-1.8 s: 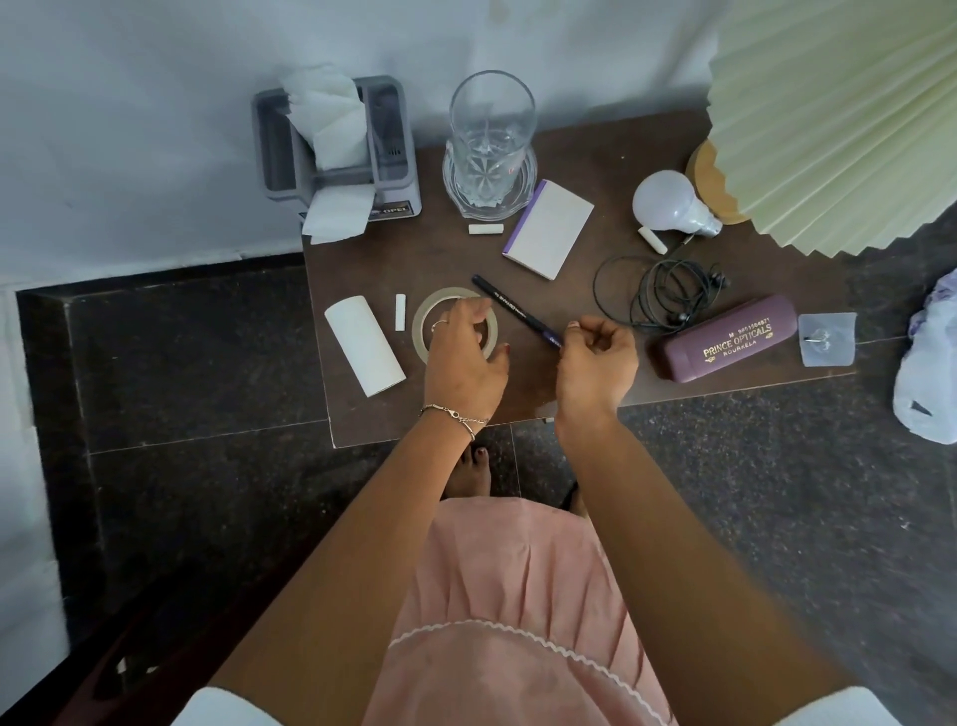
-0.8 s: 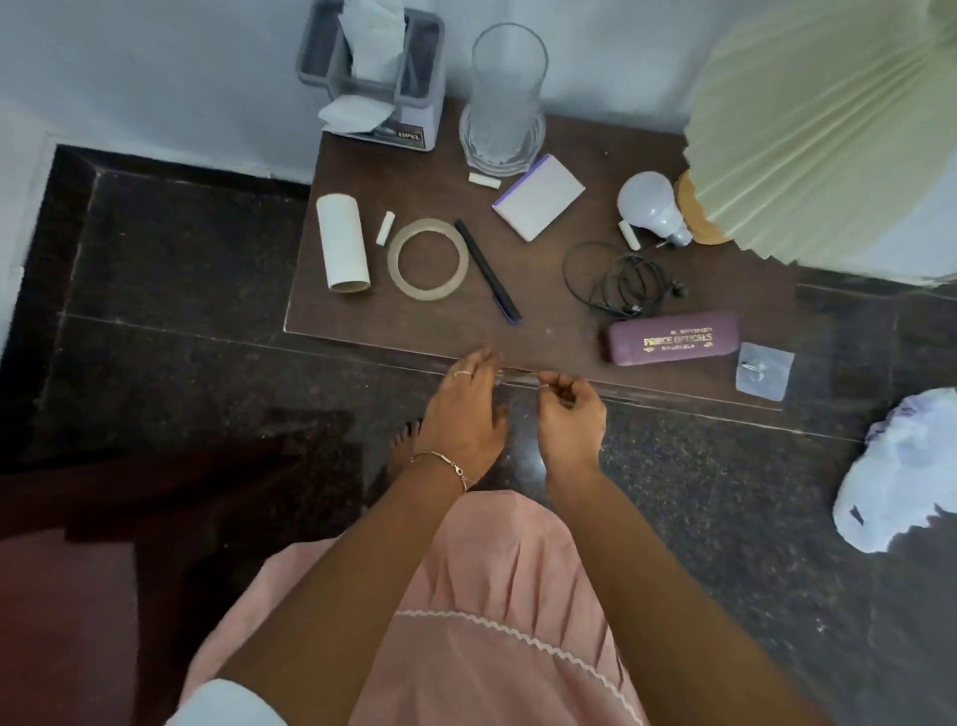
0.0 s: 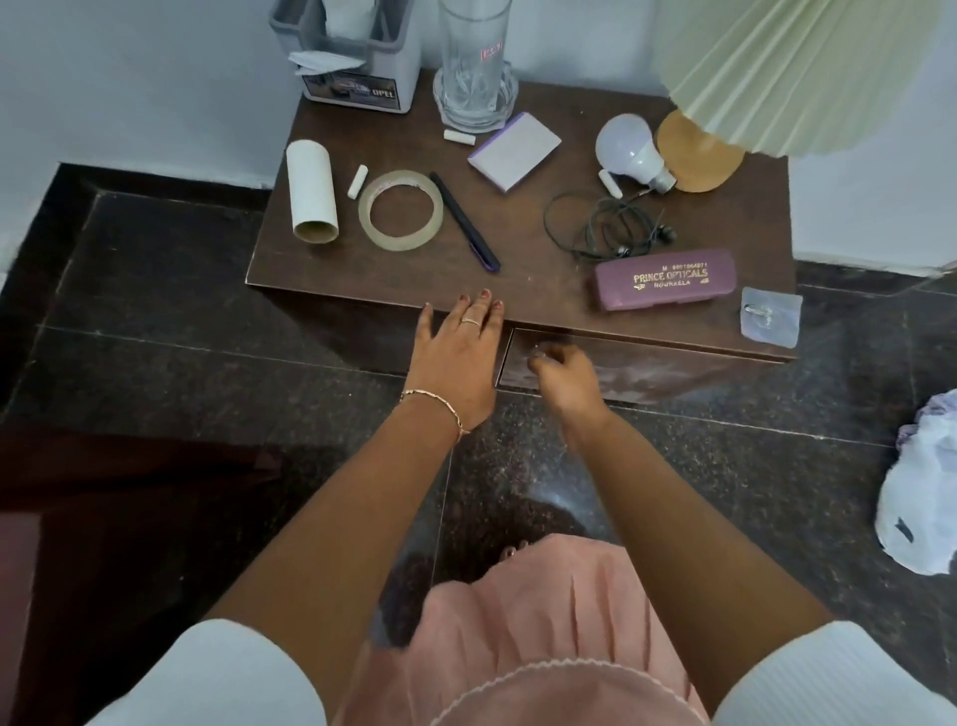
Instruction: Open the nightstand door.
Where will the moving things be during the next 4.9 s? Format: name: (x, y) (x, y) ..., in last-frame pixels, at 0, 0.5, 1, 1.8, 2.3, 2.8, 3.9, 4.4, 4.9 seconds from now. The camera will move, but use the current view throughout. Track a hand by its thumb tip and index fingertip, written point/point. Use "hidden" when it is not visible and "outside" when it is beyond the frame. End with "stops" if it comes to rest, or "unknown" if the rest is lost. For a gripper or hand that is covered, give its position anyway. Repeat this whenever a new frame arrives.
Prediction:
dark brown cabinet door: (636, 370) (574, 482) (527, 603) outside outside outside (602, 696) stops
dark brown cabinet door: (374, 337) (374, 337) (374, 337) (374, 337) (374, 337) (374, 337) (395, 365) (401, 381) (393, 430)
left hand: (487, 371)/(495, 292) (504, 370)/(492, 304) (533, 386)/(538, 350) (587, 487)/(569, 488) (678, 582)/(651, 570) (804, 632)/(782, 599) (462, 401)/(470, 353) (437, 395)/(440, 343) (431, 382)/(431, 367)
right hand: (531, 359)/(539, 346) (545, 361)/(542, 360) (536, 398)/(581, 371) (585, 498)/(605, 458) (684, 528)/(727, 490) (779, 549)/(778, 520) (498, 377)/(530, 333) (499, 363)/(498, 331) (481, 388)/(477, 400)

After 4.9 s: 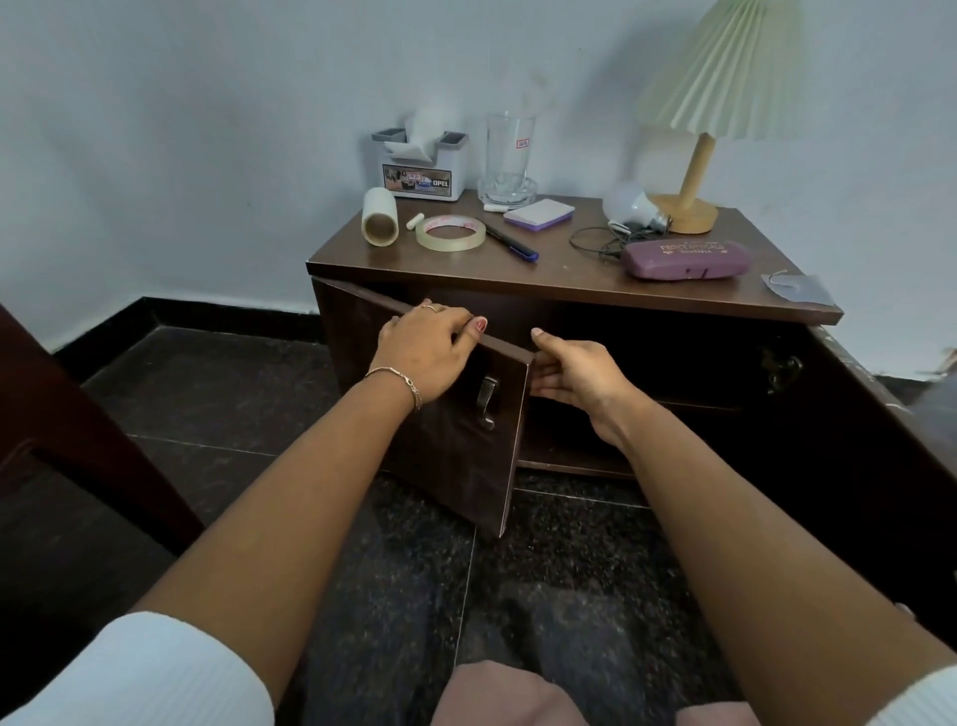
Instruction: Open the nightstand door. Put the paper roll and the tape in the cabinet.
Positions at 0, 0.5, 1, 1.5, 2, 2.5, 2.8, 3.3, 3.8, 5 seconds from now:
dark brown cabinet door: (426, 404) (399, 442) (344, 451) (279, 452) (287, 425) (285, 434) (218, 402) stops
white paper roll: (380, 216) (380, 216) (380, 216) (380, 216) (380, 216) (380, 216) (380, 216) (377, 209) (363, 211) (403, 356)
roll of clear tape: (450, 232) (450, 232) (450, 232) (450, 232) (450, 232) (450, 232) (450, 232) (448, 234) (435, 241) (457, 358)
left hand: (479, 318)/(474, 331) (433, 366)/(411, 375) (341, 394)/(315, 346) (221, 375)/(215, 339) (190, 369)/(202, 344) (270, 313)/(272, 285) (358, 252)/(353, 212) (401, 224)/(378, 200) (370, 220)/(330, 198) (403, 366)/(404, 355)
right hand: (529, 333)/(523, 361) (427, 401)/(428, 412) (318, 440)/(349, 360) (143, 423)/(267, 340) (210, 436)/(277, 329) (383, 299)/(408, 258) (413, 253)/(428, 221) (418, 241)/(443, 234) (425, 248)/(445, 234) (461, 383)/(473, 372)

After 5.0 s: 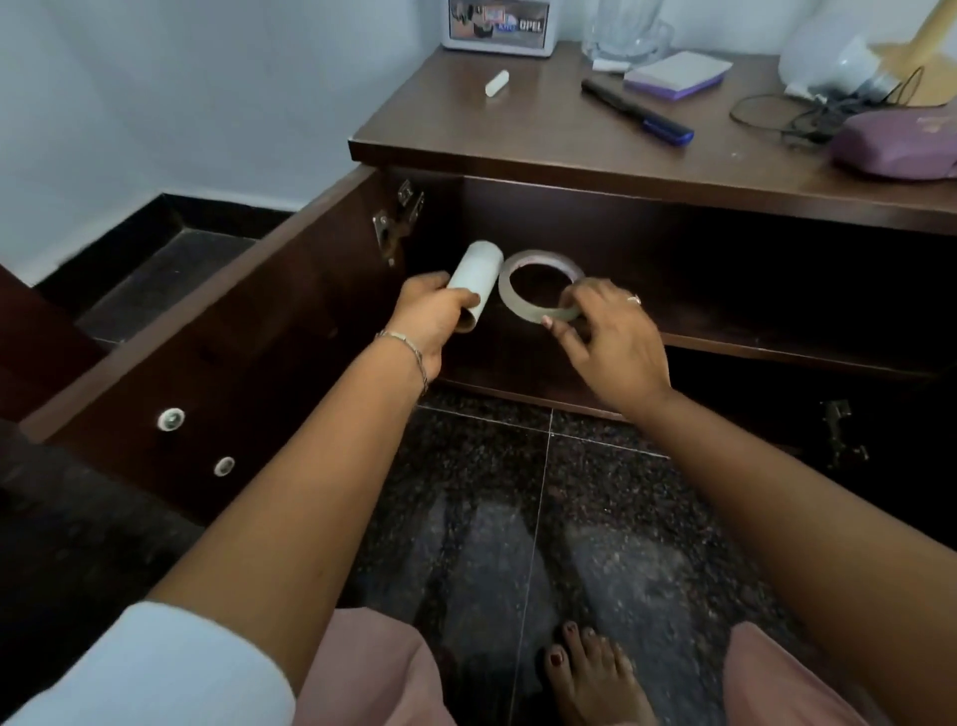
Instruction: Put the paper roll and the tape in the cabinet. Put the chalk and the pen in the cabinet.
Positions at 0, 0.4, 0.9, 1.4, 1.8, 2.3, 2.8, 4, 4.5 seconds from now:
black pen with blue cap: (637, 112) (637, 112) (637, 112) (637, 112) (637, 112) (635, 101) (635, 104) (647, 79) (665, 281)
white paper roll: (474, 281) (473, 227) (470, 214) (478, 223) (481, 226) stops
roll of clear tape: (541, 286) (540, 252) (535, 243) stops
white chalk piece: (496, 82) (496, 82) (496, 82) (496, 82) (496, 82) (496, 82) (497, 80) (558, 76) (550, 258)
left hand: (476, 297)/(476, 281) (480, 242)/(460, 224) (479, 224)/(450, 203) (479, 248)/(461, 205) (524, 159)/(513, 177) (511, 84)/(480, 58) (493, 85)/(475, 78) (550, 82)/(547, 89) (545, 264)/(541, 265)
right hand: (551, 323)/(567, 308) (547, 263)/(562, 244) (540, 260)/(562, 227) (540, 270)/(555, 244) (584, 220)/(590, 186) (650, 112)/(677, 100) (658, 108)/(674, 114) (694, 86)/(702, 79) (707, 312)/(712, 299)

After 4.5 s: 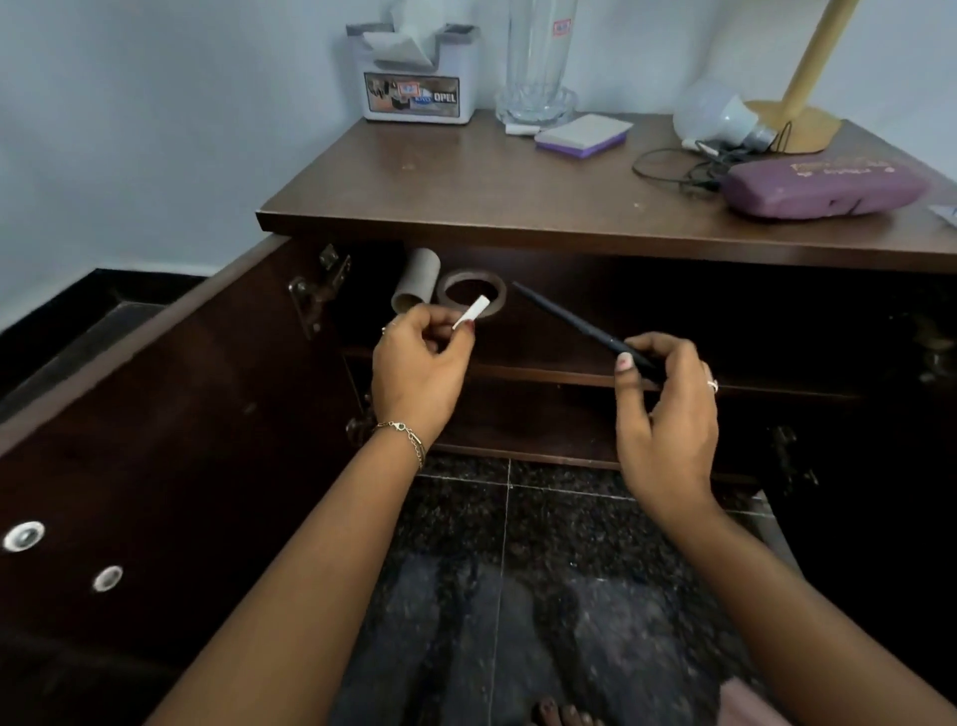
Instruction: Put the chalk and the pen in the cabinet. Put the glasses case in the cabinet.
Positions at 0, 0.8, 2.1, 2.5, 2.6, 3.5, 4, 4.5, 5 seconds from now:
black pen with blue cap: (586, 326) (605, 318) hidden hidden hidden hidden hidden hidden (597, 286)
white chalk piece: (473, 311) (526, 307) hidden (523, 302) stops
purple glasses case: (822, 187) (822, 187) (822, 187) (820, 184) (815, 186) (828, 211) (712, 365) (676, 350) (641, 311)
left hand: (468, 318)/(465, 319) (528, 304)/(516, 305) (690, 233)/(660, 264) (805, 203)/(715, 152) (804, 204)/(717, 165) (749, 240)/(720, 178) (652, 378)/(628, 329) (672, 382)/(678, 356) (644, 346)/(654, 328)
right hand: (627, 355)/(631, 342) (612, 311)/(623, 308) (752, 287)/(767, 281) (882, 183)/outside (866, 193)/(956, 157) (950, 221)/outside (784, 392)/(834, 349) (677, 381)/(727, 355) (646, 329)/(672, 313)

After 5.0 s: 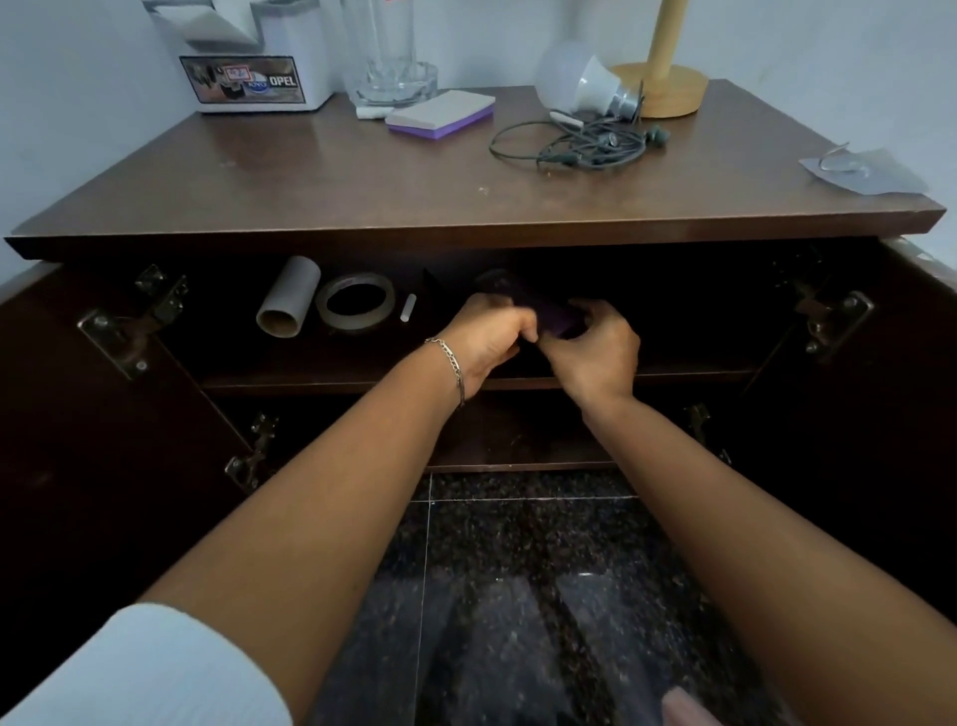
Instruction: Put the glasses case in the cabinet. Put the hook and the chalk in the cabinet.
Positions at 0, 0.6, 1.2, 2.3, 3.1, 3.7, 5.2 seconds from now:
clear adhesive hook: (863, 171) (863, 171) (863, 171) (845, 167) (486, 95) (441, 122) (556, 291)
white chalk piece: (374, 112) (374, 112) (374, 112) (374, 112) (377, 110) (380, 108) (446, 285)
left hand: (531, 344)/(539, 323) (493, 319)/(488, 282) (543, 283)/(558, 238) (612, 169)/(608, 155) (406, 109)/(411, 105) (368, 113)/(375, 78) (453, 279)/(442, 279)
right hand: (537, 323)/(565, 303) (515, 332)/(556, 293) (608, 274)/(610, 261) (820, 155)/(921, 126) (445, 107)/(503, 54) (404, 146)/(446, 94) (534, 352)/(557, 288)

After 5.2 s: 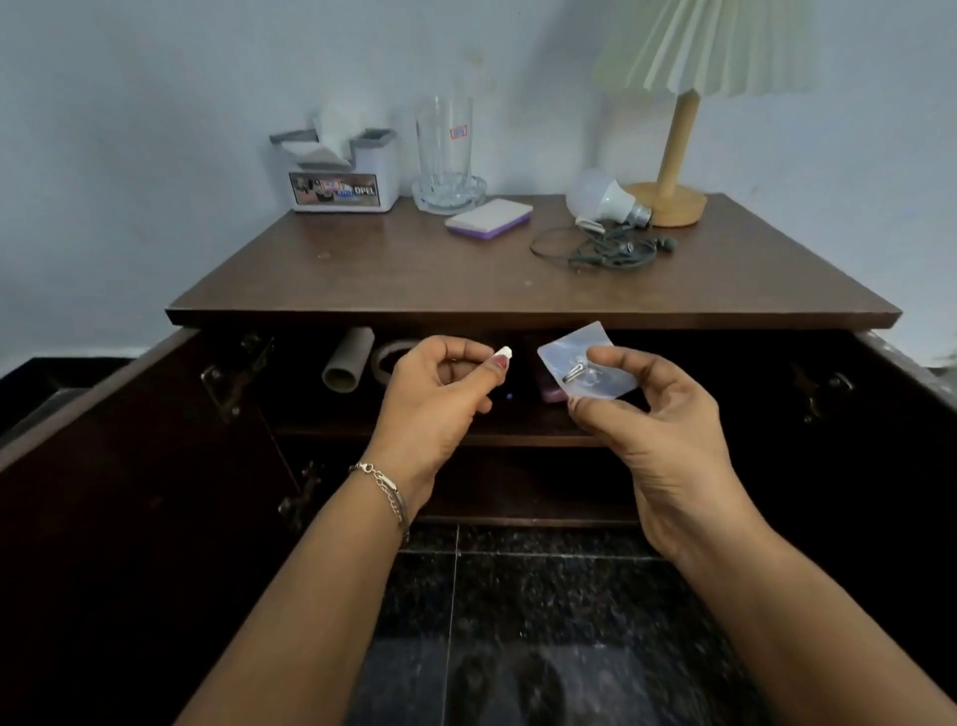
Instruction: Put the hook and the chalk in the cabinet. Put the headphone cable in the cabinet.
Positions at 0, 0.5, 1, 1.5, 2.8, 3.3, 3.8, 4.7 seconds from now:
clear adhesive hook: (586, 364) (617, 440) (646, 375) (629, 367) stops
white chalk piece: (501, 356) (540, 448) (601, 371) (607, 374) (612, 393) stops
black headphone cable: (606, 249) (606, 249) (606, 249) (606, 249) (606, 249) (598, 245) (594, 241) (625, 227)
left hand: (506, 351)/(495, 351) (532, 450)/(530, 437) (598, 366)/(597, 360) (590, 368)/(592, 364) (591, 284)/(599, 280) (538, 273)/(540, 248) (557, 269)/(548, 249) (586, 453)/(611, 444)
right hand: (569, 411)/(587, 361) (600, 457)/(636, 427) (633, 383)/(656, 372) (633, 365)/(637, 353) (698, 306)/(679, 284) (601, 261)/(611, 239) (630, 247)/(621, 245) (647, 229)/(645, 236)

